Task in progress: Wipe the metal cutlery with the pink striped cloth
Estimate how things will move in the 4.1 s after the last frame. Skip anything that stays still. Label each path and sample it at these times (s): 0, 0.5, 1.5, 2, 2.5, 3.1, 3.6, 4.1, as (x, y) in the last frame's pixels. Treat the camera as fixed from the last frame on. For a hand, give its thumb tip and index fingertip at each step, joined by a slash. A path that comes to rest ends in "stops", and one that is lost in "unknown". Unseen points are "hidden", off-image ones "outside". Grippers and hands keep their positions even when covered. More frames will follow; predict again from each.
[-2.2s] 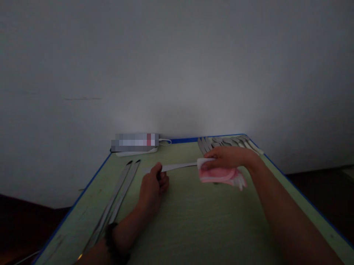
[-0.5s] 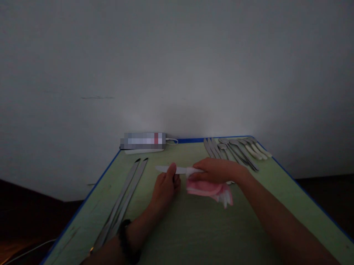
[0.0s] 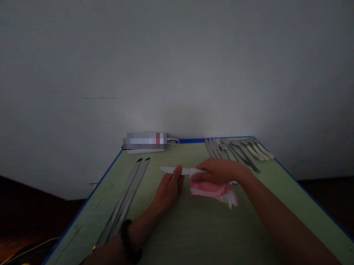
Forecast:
pink striped cloth: (213, 190) (208, 190) (204, 152) (200, 151) (195, 149) (219, 137) (199, 152) (204, 144)
metal table knife: (196, 172) (196, 175) (203, 168) (205, 168) (197, 166) (210, 167) (198, 173) (201, 166)
left hand: (182, 167)/(178, 187) (178, 166)/(176, 185) (197, 193)/(199, 187) (195, 191)/(198, 189) (190, 184)/(193, 192) (197, 192)/(197, 196) (194, 187)/(194, 197) (196, 184)/(197, 189)
right hand: (195, 179)/(202, 183) (190, 181)/(198, 183) (212, 134)/(207, 145) unknown

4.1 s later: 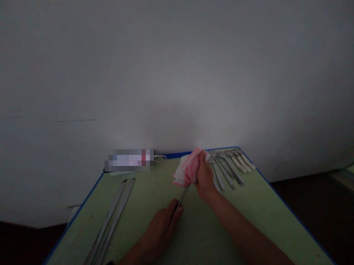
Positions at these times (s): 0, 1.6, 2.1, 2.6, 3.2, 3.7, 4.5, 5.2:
pink striped cloth: (189, 168) hidden hidden (204, 190) (196, 220) (169, 226) (174, 217) (174, 217)
metal table knife: (186, 190) (187, 189) (185, 193) (159, 197) (194, 175) (207, 171) (191, 180) (198, 179)
left hand: (182, 209)/(183, 214) (180, 203)/(181, 216) (167, 212)/(157, 238) (143, 219)/(136, 246) (189, 190)/(192, 200) (178, 207)/(179, 207) (188, 188)/(189, 170) (203, 188)/(196, 166)

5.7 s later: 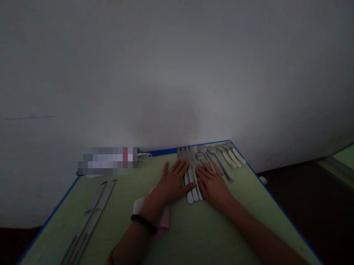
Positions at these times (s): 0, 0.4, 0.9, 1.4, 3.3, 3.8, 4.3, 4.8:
pink striped cloth: (161, 218) (161, 218) (149, 220) (150, 214) (149, 213) (149, 216) (170, 202) (179, 176)
metal table knife: (96, 218) (96, 218) (99, 223) (103, 229) (106, 222) (120, 214) (132, 216) (135, 215)
left hand: (195, 185)/(190, 164) (183, 172)/(185, 163) (132, 195)/(129, 200) (96, 201)/(96, 195) (103, 206)/(102, 200) (126, 203)/(119, 199) (130, 214)/(129, 207) (141, 201)/(142, 202)
right hand: (199, 181)/(195, 171) (196, 183)/(194, 173) (139, 219)/(144, 208) (142, 210)/(143, 205) (144, 209)/(144, 206) (140, 228)/(146, 205) (174, 183)/(175, 182) (180, 162)/(181, 158)

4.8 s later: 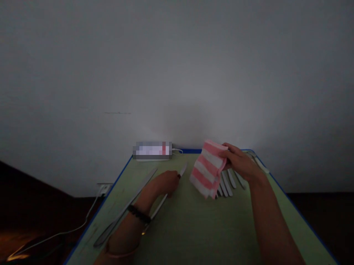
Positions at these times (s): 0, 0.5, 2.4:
pink striped cloth: (209, 169) (207, 150) (222, 155)
metal table knife: (165, 198) (176, 186) (197, 174)
left hand: (178, 183)/(177, 185) (190, 168)/(187, 170) (199, 179)/(200, 187)
right hand: (218, 154)/(217, 152) (218, 149)/(216, 144) (234, 140)/(228, 142)

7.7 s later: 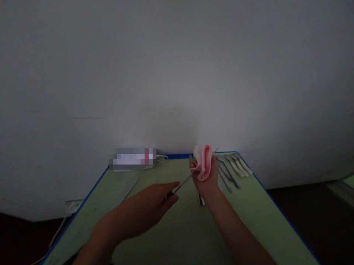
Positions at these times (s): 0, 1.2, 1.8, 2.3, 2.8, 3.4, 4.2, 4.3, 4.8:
pink striped cloth: (202, 161) (203, 156) (187, 164) (213, 156) (189, 167) (212, 156) (198, 159) (214, 156) (190, 165)
metal table knife: (188, 179) (194, 182) (188, 173) (202, 176) (190, 183) (203, 180) (196, 182) (202, 180) (190, 184)
left hand: (177, 196)/(183, 185) (181, 204)/(177, 216) (182, 186)/(182, 198) (190, 189)/(187, 204) (187, 191)/(183, 207) (190, 195)/(184, 211) (188, 194)/(185, 209) (190, 197)/(185, 212) (185, 192)/(183, 208)
right hand: (207, 152)/(203, 158) (214, 149)/(207, 149) (203, 153)/(192, 157) (216, 147)/(212, 150) (200, 158)/(195, 167) (226, 151)/(218, 152) (212, 152)/(204, 157) (225, 148)/(213, 150) (202, 158)/(194, 167)

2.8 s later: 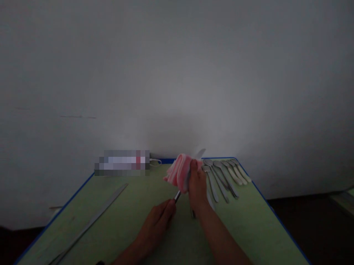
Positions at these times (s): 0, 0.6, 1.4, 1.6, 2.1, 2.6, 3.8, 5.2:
pink striped cloth: (181, 172) (207, 160) (191, 164) (208, 160) (182, 170) (202, 162) (204, 156) (197, 161)
metal table knife: (181, 190) (196, 186) (188, 189) (195, 187) (182, 192) (192, 189) (192, 183) (191, 185)
left hand: (177, 200)/(172, 218) (180, 204)/(173, 223) (179, 202)/(174, 220) (180, 206)/(174, 225) (176, 200)/(172, 220) (181, 220)/(185, 216) (178, 202)/(180, 205) (179, 203)/(181, 207)
right hand: (194, 162)/(188, 172) (222, 155)/(213, 156) (206, 156)/(198, 162) (220, 152)/(207, 154) (196, 162)/(187, 172) (215, 153)/(205, 152) (219, 151)/(212, 152) (211, 154)/(203, 157)

